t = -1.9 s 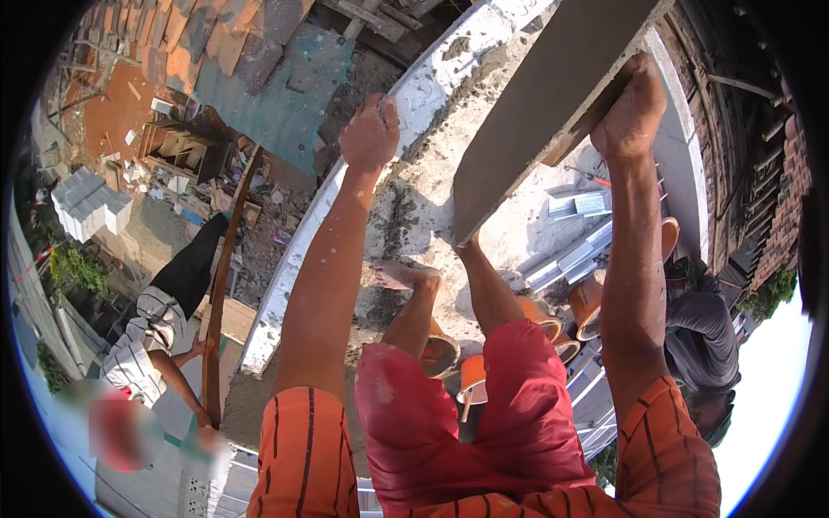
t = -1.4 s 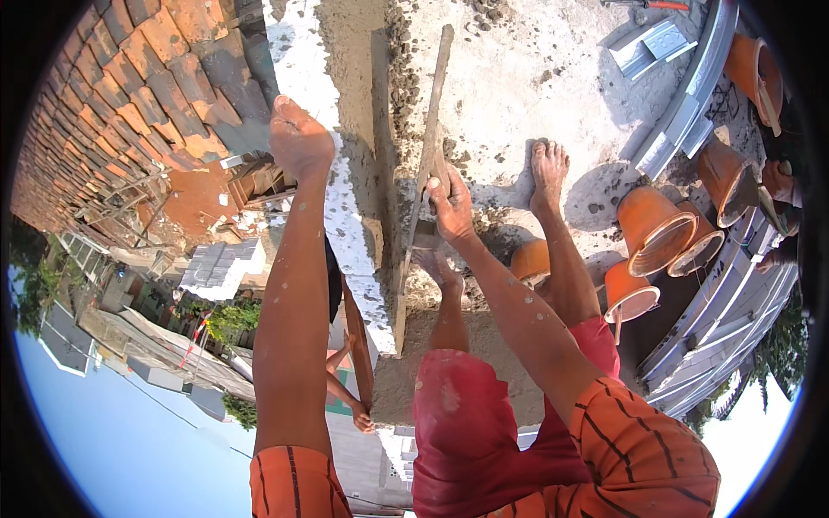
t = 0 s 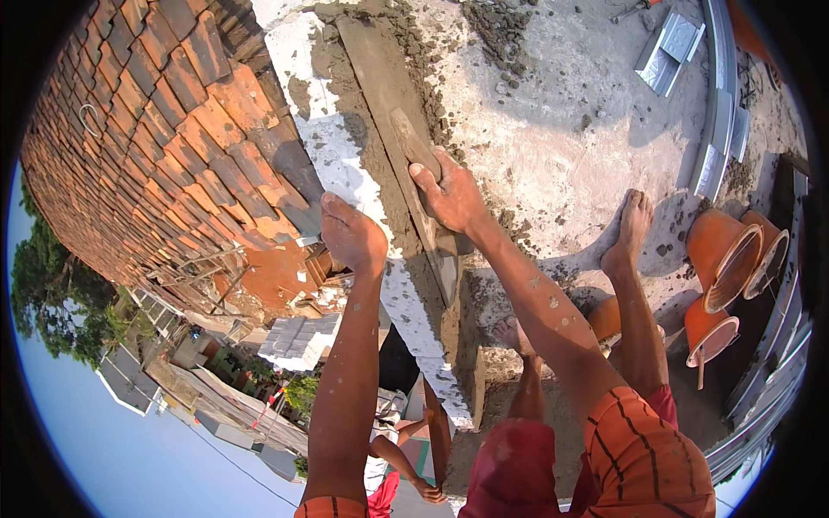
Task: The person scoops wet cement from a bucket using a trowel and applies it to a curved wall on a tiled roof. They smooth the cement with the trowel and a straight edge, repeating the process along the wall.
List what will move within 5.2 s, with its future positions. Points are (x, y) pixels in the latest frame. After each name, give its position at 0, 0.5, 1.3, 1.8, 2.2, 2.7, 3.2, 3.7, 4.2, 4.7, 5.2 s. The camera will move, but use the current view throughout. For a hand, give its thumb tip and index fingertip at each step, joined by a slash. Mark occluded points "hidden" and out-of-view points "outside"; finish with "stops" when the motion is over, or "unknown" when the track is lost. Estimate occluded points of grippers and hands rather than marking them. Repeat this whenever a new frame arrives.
long wooden plastering float: (402, 149) (396, 114) (443, 245) (434, 198) (407, 93) (474, 182) (403, 84) (432, 278) (451, 255) (435, 190) (536, 153)
left hand: (325, 196)/(339, 196) (329, 195)/(340, 197) (324, 202)/(344, 209) (328, 200)/(349, 215) (330, 202)/(347, 206) (323, 194)/(346, 207) (332, 195)/(350, 208) (329, 199)/(346, 208) (320, 184)/(325, 185) (327, 195)/(346, 202) (324, 201)/(340, 206)
right hand: (423, 188)/(439, 171) (406, 138)/(425, 128) (448, 235)/(455, 216) (437, 204)/(453, 190) (405, 84)/(428, 76) (480, 177)/(482, 167) (404, 77)/(428, 69) (437, 286)/(449, 257) (449, 235)/(459, 214) (437, 190)/(451, 173) (550, 140)/(540, 133)

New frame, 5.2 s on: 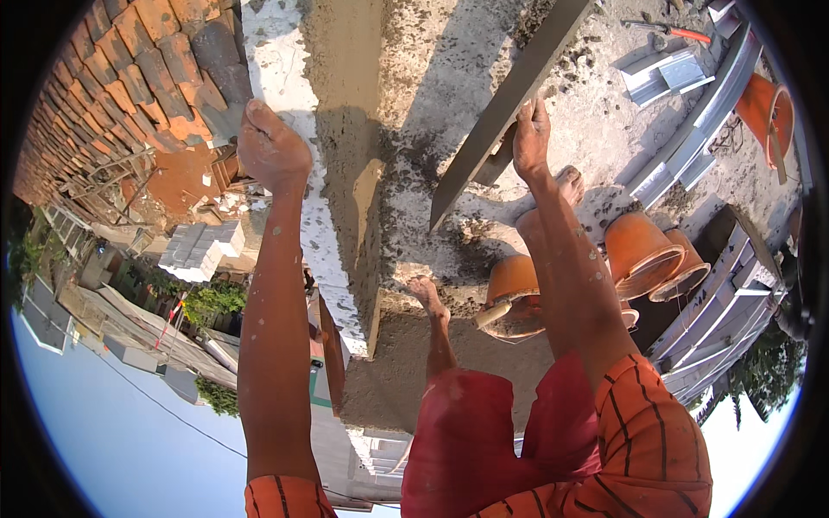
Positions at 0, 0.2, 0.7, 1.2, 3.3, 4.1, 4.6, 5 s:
long wooden plastering float: (508, 110) (423, 169) (516, 179) hidden (650, 76) stops
orange bucket of wet cement: (516, 298) (516, 298) (516, 298) (516, 298) (529, 176) (513, 169) (505, 194) (512, 189)
steel trowel with wooden handle: (497, 312) (497, 312) (497, 312) (497, 312) (497, 312) (583, 110) (539, 106) (577, 121)
left hand: (255, 101)/(270, 108) (255, 93)/(273, 103) (253, 93)/(247, 98) (230, 105)/(247, 117) (411, 172)/(437, 121) (451, 189)/(438, 132) (463, 208)/(446, 141) (484, 202)/(473, 133)
right hand: (516, 98)/(506, 87) (433, 168)/(432, 149) (555, 121)/(565, 108) (649, 118)/(666, 96) (474, 99)/(466, 63) (602, 170)/(598, 144) (561, 164)/(563, 154) (582, 180)/(598, 174)

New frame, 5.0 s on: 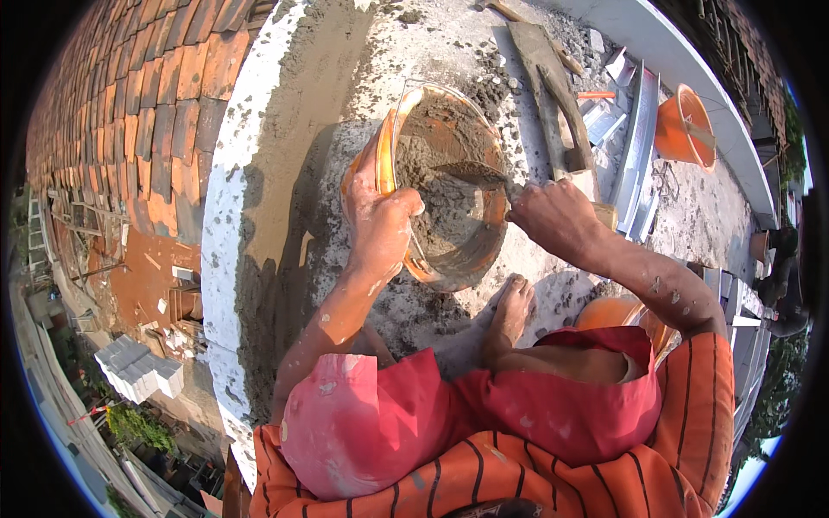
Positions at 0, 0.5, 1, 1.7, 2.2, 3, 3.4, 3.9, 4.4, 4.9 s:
orange bucket of wet cement: (434, 188) (431, 203) (399, 224) (386, 237) (367, 269) (362, 262) (365, 262) (367, 264) (384, 245) (368, 250)
steel trowel with wooden handle: (505, 185) (485, 248) (454, 230) (450, 208) (615, 23) (433, 33) (385, 29) (560, 10) (460, 158) (445, 256)
left hand: (404, 210)/(391, 133) (428, 225)/(424, 146) (359, 258)/(339, 184) (319, 280)/(306, 214) (302, 321)/(290, 263) (294, 321)/(282, 270) (301, 323)/(294, 270) (296, 316)/(287, 257) (334, 253)/(326, 185) (337, 265)/(326, 190)
right hand: (518, 208)/(534, 202) (489, 253)/(499, 254) (486, 269)/(487, 257) (501, 255)/(480, 249) (565, 38)/(563, 30) (398, 46)/(401, 45) (355, 56)/(355, 47) (478, 25)/(497, 19) (521, 195)/(512, 173) (477, 271)/(466, 252)

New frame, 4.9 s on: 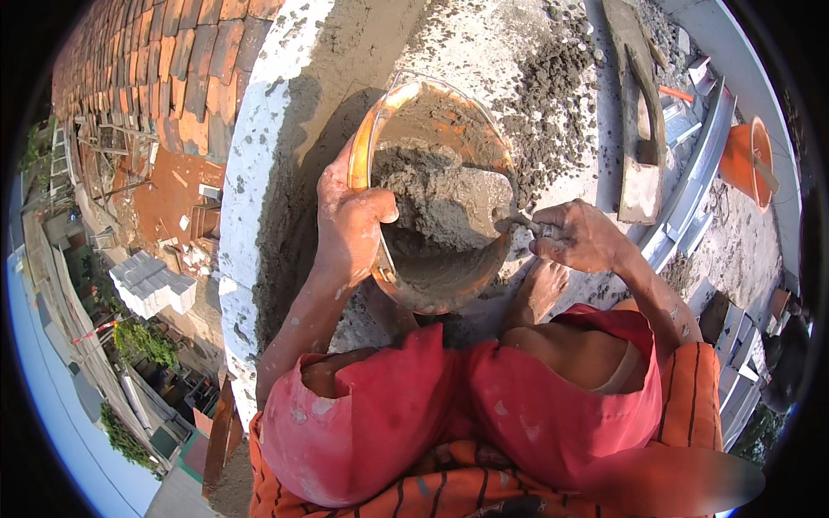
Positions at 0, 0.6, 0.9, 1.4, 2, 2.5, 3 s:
orange bucket of wet cement: (431, 197) (432, 190) (422, 192) (415, 205) (445, 194) (427, 196) (418, 199)
steel trowel with wooden handle: (499, 218) (488, 211) (568, 135) (705, 20) (563, 164) (495, 185) (557, 108)
left hand: (392, 206)/(391, 119) (369, 203)/(362, 130) (350, 207)/(348, 137) (341, 238)/(342, 171) (396, 208)/(395, 126) (379, 206)/(370, 125) (348, 224)/(345, 150)
right hand: (535, 243)/(526, 220) (523, 252)/(519, 241) (600, 215)/(578, 187) outside (590, 203)/(594, 187) (533, 225)/(534, 217) (587, 184)/(555, 155)

